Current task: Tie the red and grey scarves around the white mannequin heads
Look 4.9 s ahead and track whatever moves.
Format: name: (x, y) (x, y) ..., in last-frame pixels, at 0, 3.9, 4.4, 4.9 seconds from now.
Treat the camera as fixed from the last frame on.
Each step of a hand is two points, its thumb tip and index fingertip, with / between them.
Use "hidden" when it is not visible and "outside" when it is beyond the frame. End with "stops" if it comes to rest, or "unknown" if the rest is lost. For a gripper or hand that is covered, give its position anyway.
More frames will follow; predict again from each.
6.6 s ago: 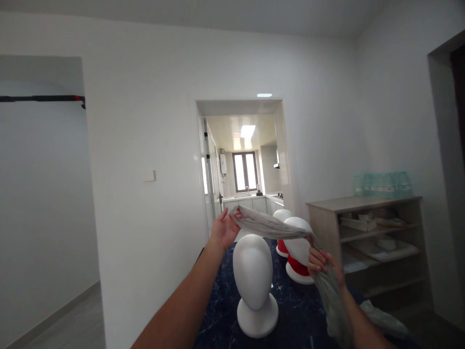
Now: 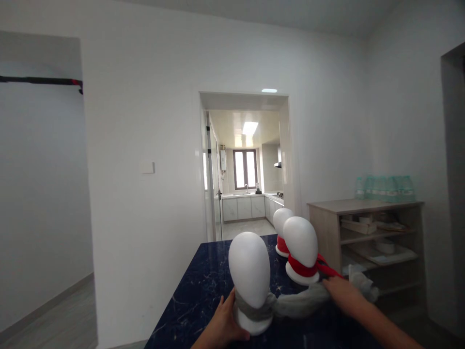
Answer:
white mannequin head: (251, 278) (340, 286) stops
left hand: (247, 342)/(241, 285) (239, 313)/(244, 313) (240, 317)/(245, 315) (246, 325)/(251, 307)

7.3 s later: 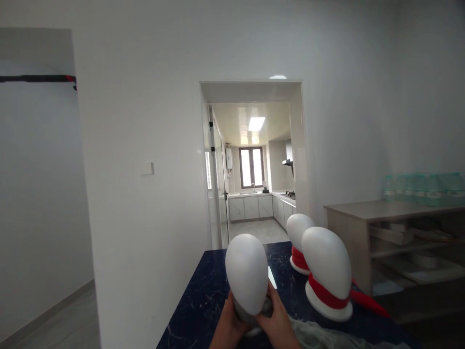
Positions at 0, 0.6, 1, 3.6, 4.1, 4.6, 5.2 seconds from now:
grey scarf: (305, 334) (306, 338) (305, 340) hidden outside outside (258, 341)
white mannequin head: (247, 277) (248, 279) (248, 278) hidden (247, 274) (245, 274) (207, 251)
left hand: (257, 325)/(242, 284) (251, 337)/(238, 287) (253, 336)/(233, 286) unknown
right hand: (256, 312)/(264, 279) (268, 318)/(261, 297) unknown

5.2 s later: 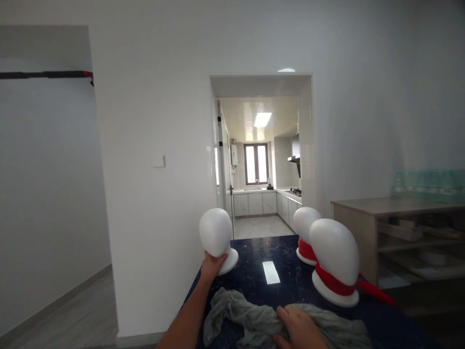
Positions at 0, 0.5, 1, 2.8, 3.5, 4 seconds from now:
grey scarf: (267, 320) (268, 321) (267, 324) (233, 336) (279, 343) (274, 326)
left hand: (224, 254)/(212, 250) (221, 257)/(212, 246) (221, 265)/(210, 258) (213, 316)/(201, 341) outside/(282, 335) outside/(273, 331)
right hand: (281, 341)/(276, 319) (281, 342)/(276, 313) (281, 340)/(275, 311) outside/(301, 290) (278, 270)/(270, 252) (285, 266)/(277, 266)

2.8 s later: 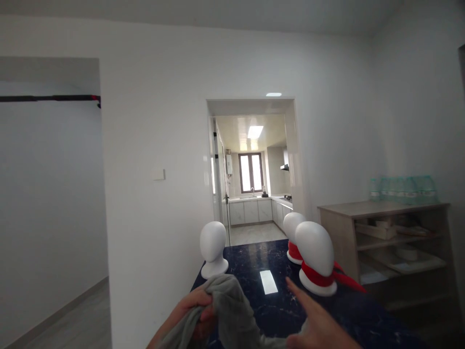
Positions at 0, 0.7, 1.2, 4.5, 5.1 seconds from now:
grey scarf: (229, 312) (261, 308) (263, 309) (234, 293) (242, 301)
left hand: (213, 298)/(204, 317) outside/(267, 311) (255, 342)/(262, 316) (241, 328)/(242, 316) (240, 285)/(234, 275)
right hand: (290, 339)/(286, 281) (259, 255)/(255, 245) (271, 260)/(265, 262) (258, 327)/(255, 335) (264, 313)/(261, 318)

